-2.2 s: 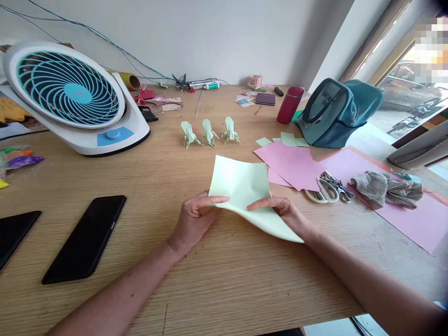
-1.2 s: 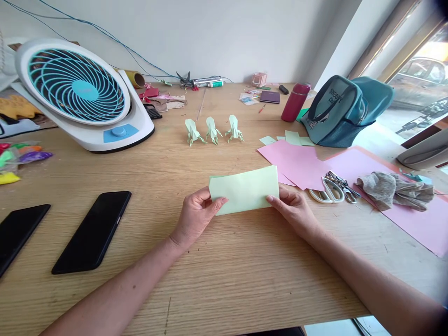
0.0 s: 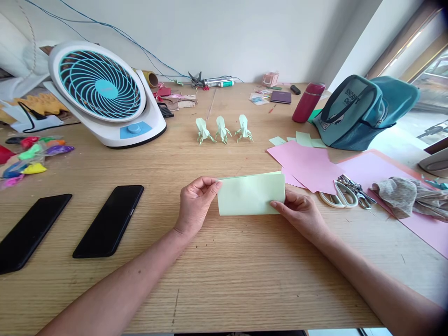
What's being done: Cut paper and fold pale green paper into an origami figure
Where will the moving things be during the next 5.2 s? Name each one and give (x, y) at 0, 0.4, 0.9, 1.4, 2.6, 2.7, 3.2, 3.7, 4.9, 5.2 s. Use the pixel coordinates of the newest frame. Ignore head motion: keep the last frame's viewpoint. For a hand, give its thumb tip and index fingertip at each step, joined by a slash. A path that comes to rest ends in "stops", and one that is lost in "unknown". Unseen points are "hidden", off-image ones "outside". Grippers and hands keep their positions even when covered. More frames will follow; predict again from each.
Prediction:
pale green paper sheet: (251, 194) (251, 194) (257, 201) (258, 206) (256, 234) (256, 234) (253, 228) (252, 215) (276, 200) (275, 202)
left hand: (222, 183)/(220, 185) (224, 185)/(217, 187) (228, 189)/(224, 182) (228, 190)/(227, 185) (247, 215)/(245, 221) (248, 216)/(246, 222) (245, 211)/(242, 219) (242, 203)/(235, 215) (263, 201)/(253, 212) (263, 203)/(248, 214)
right hand: (271, 203)/(273, 209) (271, 202)/(276, 206) (277, 196)/(275, 185) (286, 194)/(274, 194) (270, 207)/(287, 217) (269, 207)/(287, 217) (284, 194)/(280, 201) (277, 204)/(278, 207) (274, 203)/(273, 191) (273, 204)/(273, 194)

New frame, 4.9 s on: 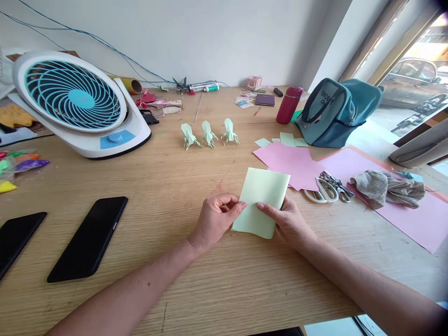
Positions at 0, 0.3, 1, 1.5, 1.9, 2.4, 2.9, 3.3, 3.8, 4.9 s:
pale green paper sheet: (261, 202) (260, 203) (251, 194) (247, 190) (250, 195) (248, 200) (254, 200) (257, 207) (250, 213) (251, 211)
left hand: (248, 204)/(240, 215) (248, 206)/(235, 218) (239, 197)/(227, 210) (238, 195)/(226, 209) (237, 192)/(233, 204) (233, 188)/(228, 202) (234, 189)/(229, 199) (234, 202)/(223, 208) (223, 212)/(217, 217) (247, 259)/(253, 227)
right hand: (259, 204)/(259, 193) (258, 206)/(259, 195) (264, 198)/(265, 187) (255, 205)/(255, 193) (255, 207)/(255, 195) (252, 212)/(252, 197) (264, 205)/(262, 184) (268, 211)/(260, 191) (265, 213)/(258, 196) (288, 254)/(267, 247)

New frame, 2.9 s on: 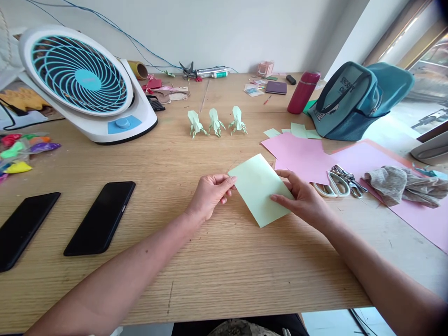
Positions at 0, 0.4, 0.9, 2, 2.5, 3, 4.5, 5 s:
pale green paper sheet: (260, 189) (263, 198) (256, 203) (257, 201) (257, 200) (259, 200) (258, 206) (254, 207)
left hand: (241, 178)/(235, 188) (240, 191)/(228, 197) (228, 201)/(222, 205) (251, 247)/(258, 217) (267, 226)/(263, 210) (265, 212)/(262, 199) (260, 201)/(252, 179) (247, 209)/(244, 187)
right hand: (271, 195)/(270, 175) (275, 201)/(267, 182) (271, 204)/(264, 187) (293, 245)/(271, 236) (283, 244)/(268, 232) (286, 243)/(270, 236) (289, 244)/(272, 234) (268, 232)/(257, 210)

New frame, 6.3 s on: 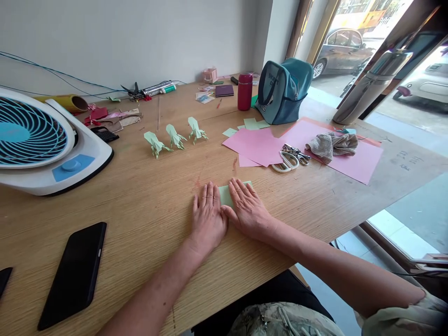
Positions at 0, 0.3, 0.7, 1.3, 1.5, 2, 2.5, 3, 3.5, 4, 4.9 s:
pale green paper sheet: (227, 197) (232, 202) (236, 202) (243, 228) (243, 229) (245, 219) (247, 215) (241, 198) (233, 181) (227, 184) (233, 191)
left hand: (221, 207)/(216, 187) (222, 208)/(220, 188) (228, 197)/(226, 187) (230, 194)/(232, 194) (230, 195)/(232, 196) (236, 194)/(235, 203) (235, 192)/(234, 199) (216, 180)/(212, 187) (212, 170)/(211, 179) (215, 169)/(211, 173) (220, 170)/(214, 181)
right hand: (221, 207)/(230, 185) (250, 195)/(256, 176) (265, 192)/(262, 178) (241, 195)/(238, 192) (246, 204)/(243, 197) (244, 193)/(249, 195) (243, 189)/(252, 194) (250, 179)/(265, 184) (250, 165)/(265, 176) (245, 187)/(247, 193) (240, 178)/(234, 181)

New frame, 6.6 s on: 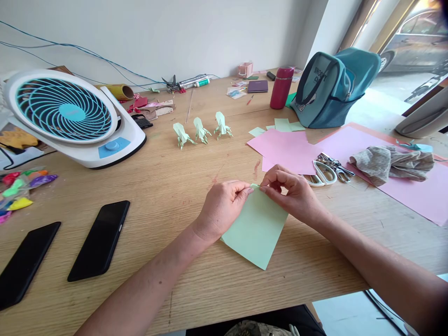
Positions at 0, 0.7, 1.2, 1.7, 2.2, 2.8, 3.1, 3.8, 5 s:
pale green paper sheet: (256, 227) (254, 228) (248, 223) (247, 223) (245, 227) (248, 225) stops
left hand: (252, 189)/(253, 203) (254, 190)/(254, 203) (247, 187)/(242, 199) (244, 191)/(242, 198) (242, 194)/(245, 191) (255, 217)/(255, 201) (261, 224)/(258, 201) (261, 226)/(259, 202) (257, 224)/(257, 202)
right hand: (263, 188)/(264, 193) (256, 193)/(263, 198) (257, 195)/(269, 200) (263, 208)/(285, 205) (263, 208)/(257, 202) (274, 206)/(259, 206) (277, 209)/(260, 206) (288, 239)/(269, 208) (286, 283)/(263, 235)

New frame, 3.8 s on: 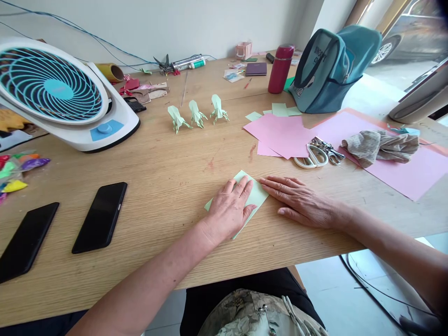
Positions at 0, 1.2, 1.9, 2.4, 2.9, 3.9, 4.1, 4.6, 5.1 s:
pale green paper sheet: (239, 203) (242, 202) (243, 205) (242, 200) (240, 201) (243, 205) (237, 179) (218, 166) (219, 165)
white-handled scissors: (312, 156) (312, 156) (312, 156) (312, 156) (312, 156) (349, 191) (366, 206) (280, 260) (271, 255)
left hand: (254, 204)/(253, 183) (251, 202)/(252, 183) (252, 201)/(252, 182) (258, 212)/(253, 184) (260, 214)/(253, 183) (246, 192)/(240, 191) (231, 168)/(238, 162) (206, 156)/(213, 157) (207, 156)/(212, 157)
right hand: (278, 214)/(262, 187) (274, 251)/(255, 210) (253, 321)/(227, 257) (269, 238)/(256, 234) (284, 184)/(275, 180) unknown

